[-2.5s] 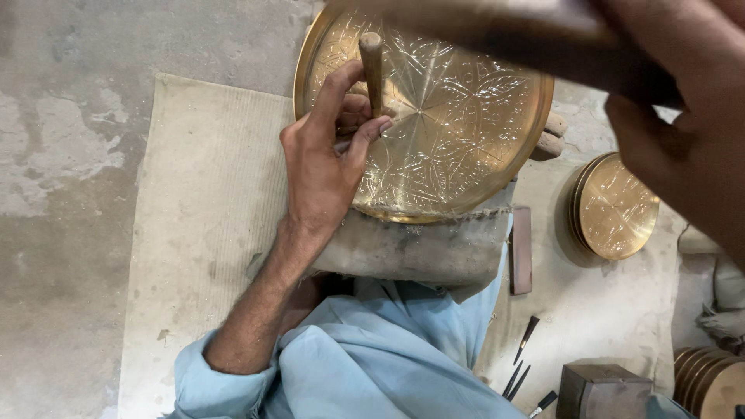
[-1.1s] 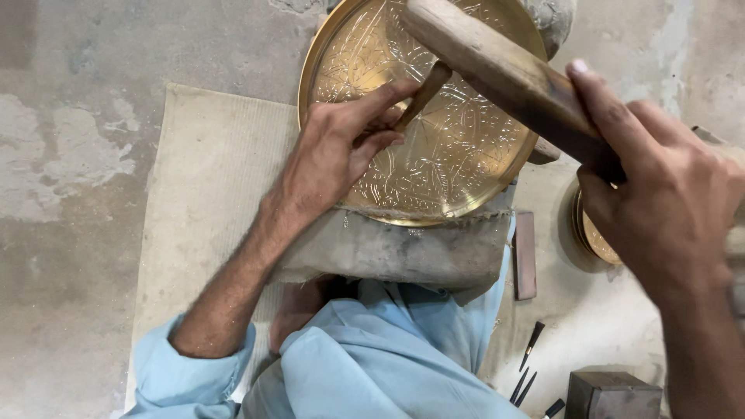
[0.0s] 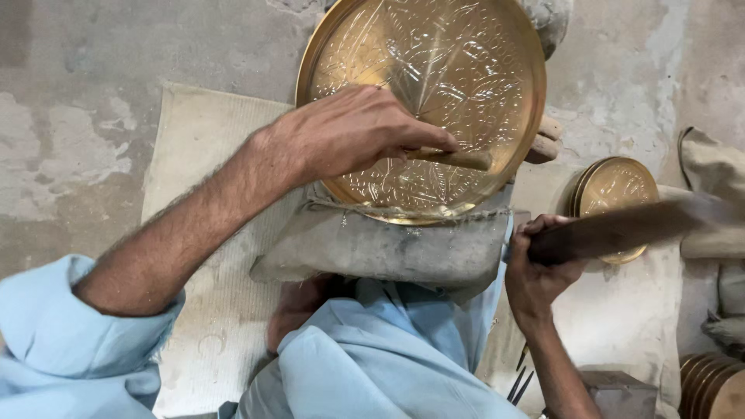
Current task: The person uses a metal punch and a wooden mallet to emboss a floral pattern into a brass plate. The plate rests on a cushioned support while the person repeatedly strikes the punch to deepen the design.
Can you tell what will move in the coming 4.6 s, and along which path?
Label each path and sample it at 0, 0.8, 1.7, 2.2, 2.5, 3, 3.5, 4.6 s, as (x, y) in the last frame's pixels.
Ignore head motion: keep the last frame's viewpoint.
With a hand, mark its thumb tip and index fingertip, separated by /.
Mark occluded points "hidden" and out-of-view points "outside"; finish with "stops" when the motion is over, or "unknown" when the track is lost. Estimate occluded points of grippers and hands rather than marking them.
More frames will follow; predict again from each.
metal punch: (452, 157) (454, 150) (442, 120) (406, 87) (367, 83) (342, 81) stops
wooden mallet stick: (629, 228) (570, 176) (553, 168) (649, 57) (551, 31) (481, 28) (594, 6) (466, 14)
left hand: (410, 141)/(454, 135) (402, 139)/(456, 129) (400, 126)/(437, 101) (381, 123)/(393, 78) (374, 118)/(358, 71) (364, 114)/(334, 71) (363, 114)/(333, 76) (365, 116)/(333, 78)
right hand: (526, 231)/(560, 217) (531, 221)/(564, 204) (548, 208)/(562, 170) (582, 124)/(640, 61) (588, 93)/(576, 14) (583, 73)/outside (584, 29)/outside (595, 47)/(523, 10)

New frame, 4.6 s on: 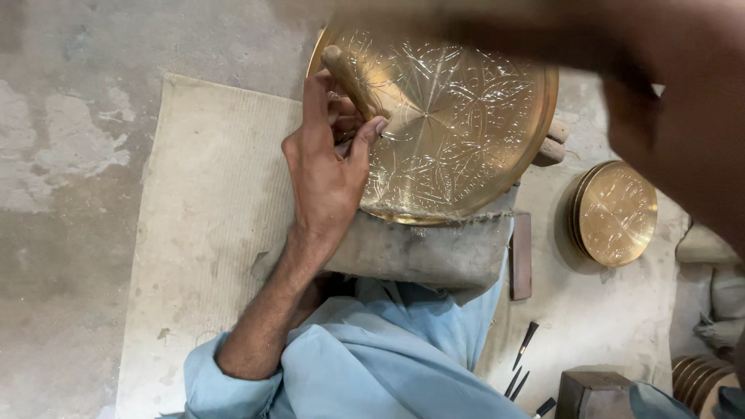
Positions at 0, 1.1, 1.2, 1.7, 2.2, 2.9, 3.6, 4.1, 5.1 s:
metal punch: (354, 85) (428, 104) (430, 102) (431, 108) (401, 94) (382, 98) (383, 91) (386, 91) (396, 91)
wooden mallet stick: (489, 23) (578, 89) (581, 91) (551, 95) (544, 54) (479, 59) (525, 59) (639, 55) (633, 61)
left hand: (376, 120)/(346, 81) (401, 142)/(424, 91) (401, 140)/(424, 87) (402, 147)/(425, 93) (393, 134)/(394, 84) (394, 137)/(382, 92) (393, 130)/(378, 79) (397, 130)/(378, 75) (398, 134)/(386, 80)
right hand: (616, 60)/(548, 21) (575, 163)/(622, 103) (574, 166)/(624, 107) (600, 161)/(622, 90) (605, 120)/(606, 34) (605, 101)/(559, 12) (600, 128)/(585, 34) (629, 102)/(596, 14) (608, 96)/(624, 6)

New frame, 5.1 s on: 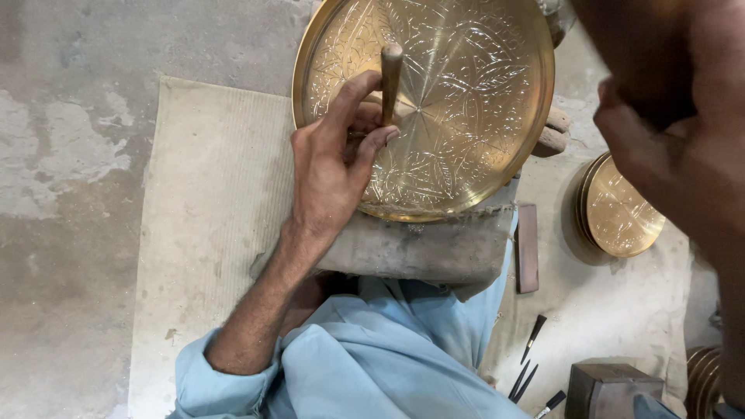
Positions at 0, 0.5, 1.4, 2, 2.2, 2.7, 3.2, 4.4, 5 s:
metal punch: (390, 85) (403, 90) (443, 121) (459, 153) (458, 164) (427, 109) (431, 114) (350, 115) (354, 110)
wooden mallet stick: (634, 47) (636, 64) (542, 113) (611, 196) (653, 227) (569, 137) (610, 99) (420, 34) (446, 49)
left hand: (394, 129)/(379, 74) (398, 135)/(394, 79) (408, 150)/(444, 102) (419, 162)/(470, 134) (411, 150)/(460, 142) (403, 147)/(422, 96) (400, 146)/(429, 92) (376, 138)/(347, 110) (380, 141)/(354, 108)
right hand: (609, 84)/outside (602, 121)/(632, 30) (598, 183)/(612, 127) (551, 218)/(596, 202) (565, 221)/(644, 199) (562, 203)/(601, 150) (595, 173)/(629, 125) (592, 87)/outside (594, 86)/outside

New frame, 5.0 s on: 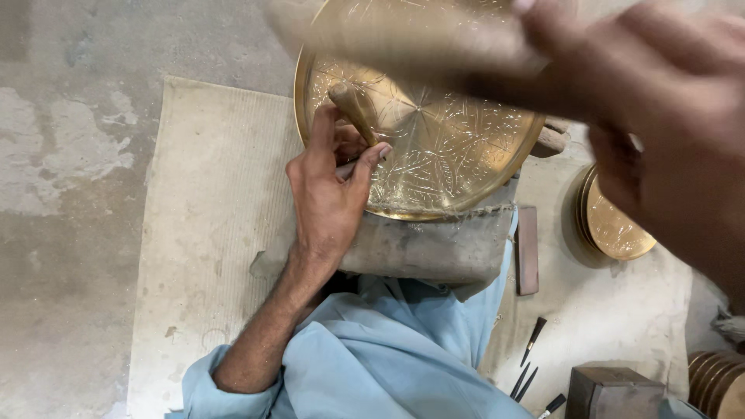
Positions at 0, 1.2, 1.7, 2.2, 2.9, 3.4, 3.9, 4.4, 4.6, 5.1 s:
metal punch: (355, 114) (364, 120) (381, 119) (399, 117) (341, 102) (478, 124) (483, 164) (481, 174) (481, 169) (474, 144)
wooden mallet stick: (448, 56) (450, 81) (472, 85) (511, 92) (663, 202) (630, 142) (570, 169) (595, 219) (555, 192) (599, 155)
left hand: (382, 145)/(355, 112) (390, 146)/(367, 118) (397, 153)/(380, 114) (396, 154)/(396, 104) (362, 147)/(323, 67) (442, 147)/(479, 111) (439, 164)/(490, 145) (444, 158)/(487, 153) (447, 154)/(478, 151) (433, 157)/(475, 126)
right hand: (599, 93)/(544, 4) (594, 98)/(508, 14) (611, 113)/(540, 24) (616, 141)/(585, 50) (553, 209)/(597, 193) (553, 228)/(589, 206) (521, 225)/(556, 215) (537, 225)/(573, 220) (525, 228)/(558, 222) (554, 214)/(589, 204)

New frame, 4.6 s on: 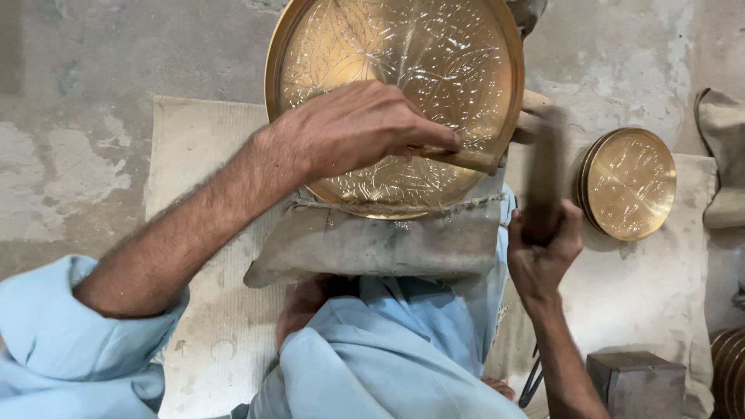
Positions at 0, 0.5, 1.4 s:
metal punch: (456, 157) (445, 133) (394, 90)
wooden mallet stick: (544, 177) (582, 135) (544, 59)
left hand: (421, 145)/(452, 140) (407, 149)/(444, 115) (384, 132)/(384, 88)
right hand: (517, 215)/(548, 207) (543, 198)/(575, 185) (596, 133)/(585, 36)

